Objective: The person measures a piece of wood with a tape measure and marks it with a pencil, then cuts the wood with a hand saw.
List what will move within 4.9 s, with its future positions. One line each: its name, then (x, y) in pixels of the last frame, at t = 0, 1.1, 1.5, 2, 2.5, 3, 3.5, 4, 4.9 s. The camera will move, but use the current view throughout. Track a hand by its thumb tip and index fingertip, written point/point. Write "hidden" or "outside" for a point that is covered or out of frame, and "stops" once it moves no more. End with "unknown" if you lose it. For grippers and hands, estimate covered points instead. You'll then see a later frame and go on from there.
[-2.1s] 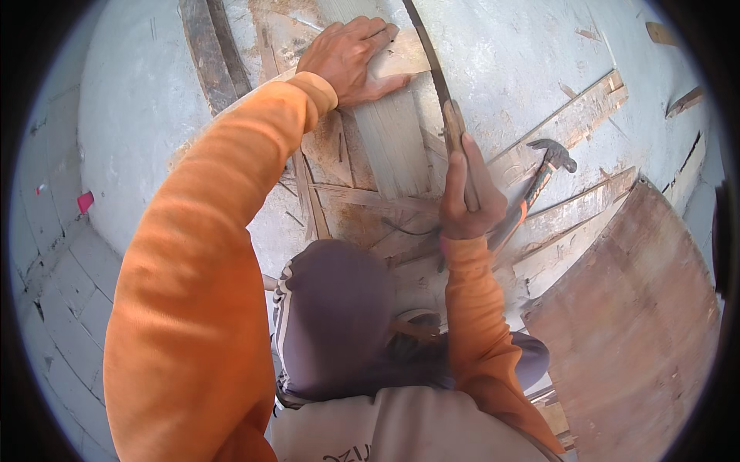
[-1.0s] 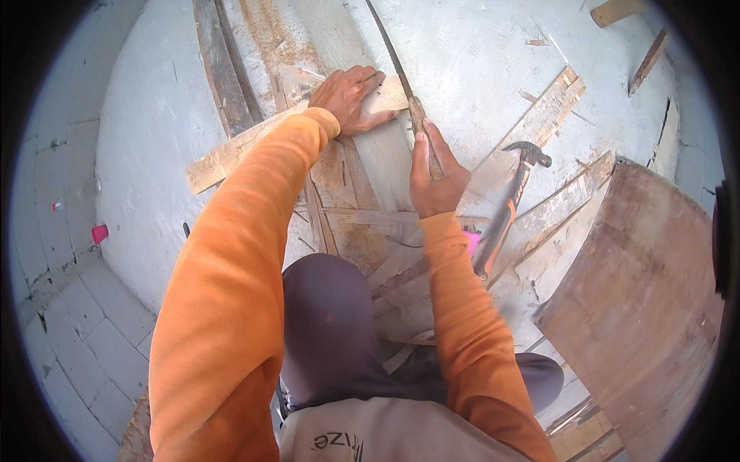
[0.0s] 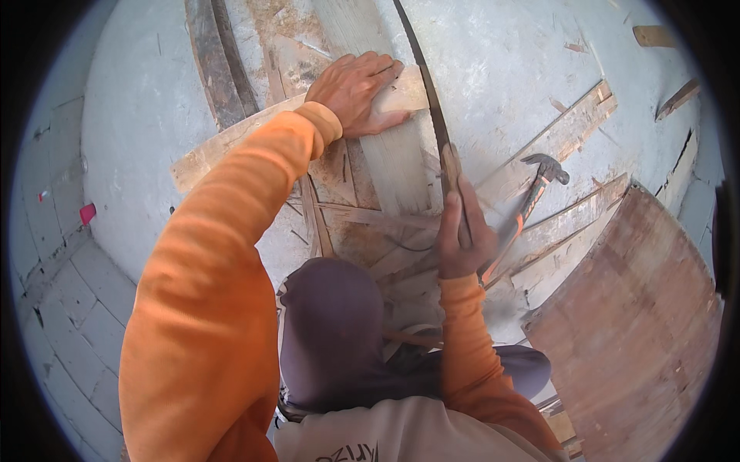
hand saw with wooden handle: (437, 115) (445, 185) (448, 186) (442, 164) (438, 94) (434, 99) (435, 149) (432, 99) (433, 151)
right hand: (453, 204)/(463, 185) (458, 270)/(467, 251) (459, 269)/(470, 251) (456, 244)/(466, 226) (457, 174)/(467, 152) (458, 192)/(466, 171) (455, 235)/(464, 217) (439, 189)/(451, 168) (444, 250)/(454, 232)

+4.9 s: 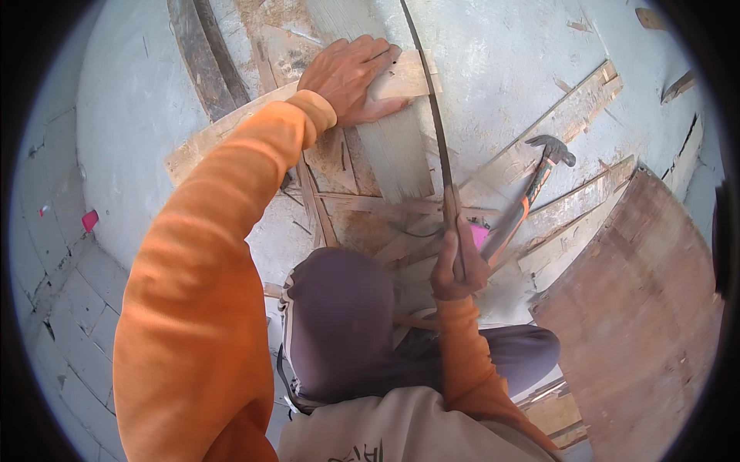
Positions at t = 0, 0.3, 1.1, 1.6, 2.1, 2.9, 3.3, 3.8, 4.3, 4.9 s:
hand saw with wooden handle: (441, 136) (436, 85) (440, 108) (451, 174) (460, 198) (463, 207) (460, 202) (451, 136) (451, 82) (457, 179)
left hand: (403, 96)/(396, 47) (409, 89)/(401, 46) (347, 58)/(320, 87) (336, 59)/(313, 82) (332, 62)/(313, 82) (333, 68)/(320, 79) (330, 67)/(316, 80) (333, 66)/(319, 81) (345, 61)/(330, 76) (328, 64)/(311, 86)
right hand: (453, 239)/(464, 220) (448, 159)/(461, 138) (455, 207)/(466, 187) (467, 264)/(472, 244) (469, 283)/(479, 265) (472, 290)/(485, 273) (466, 284)/(481, 267) (464, 235)/(476, 215) (470, 175)/(481, 153) (466, 260)/(480, 241)

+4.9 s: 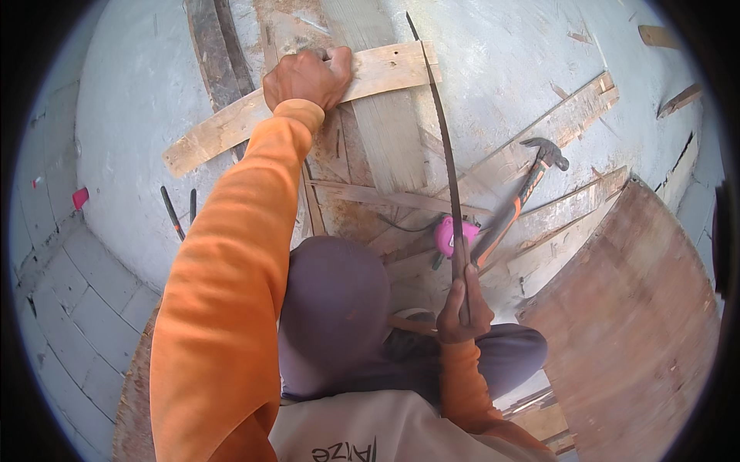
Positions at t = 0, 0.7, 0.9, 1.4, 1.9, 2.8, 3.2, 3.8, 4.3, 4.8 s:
hand saw with wooden handle: (451, 171) (446, 98) (448, 161) (451, 93) (437, 65) (451, 91) (447, 124) (441, 147) (445, 130) (434, 84)
short pale wooden plank: (294, 95) (302, 93) (292, 94) (307, 88) (298, 90) (306, 95) (298, 98) (301, 84) (302, 86) (286, 83)
left hand: (333, 53)/(314, 73) (348, 51)/(325, 67) (338, 49)/(319, 68) (348, 44)/(324, 62) (346, 39)/(321, 59) (350, 47)/(327, 66) (345, 53)/(324, 69) (349, 65)/(336, 71) (357, 60)/(344, 66) (341, 43)/(326, 51)
right hand: (456, 253)/(471, 234) (463, 191)/(475, 170) (460, 249)/(470, 231) (463, 186)/(473, 167) (452, 126)/(465, 107) (462, 187)/(474, 166) (456, 224)/(473, 202) (451, 227)/(464, 205) (432, 210)/(448, 190) (434, 161)/(451, 138)

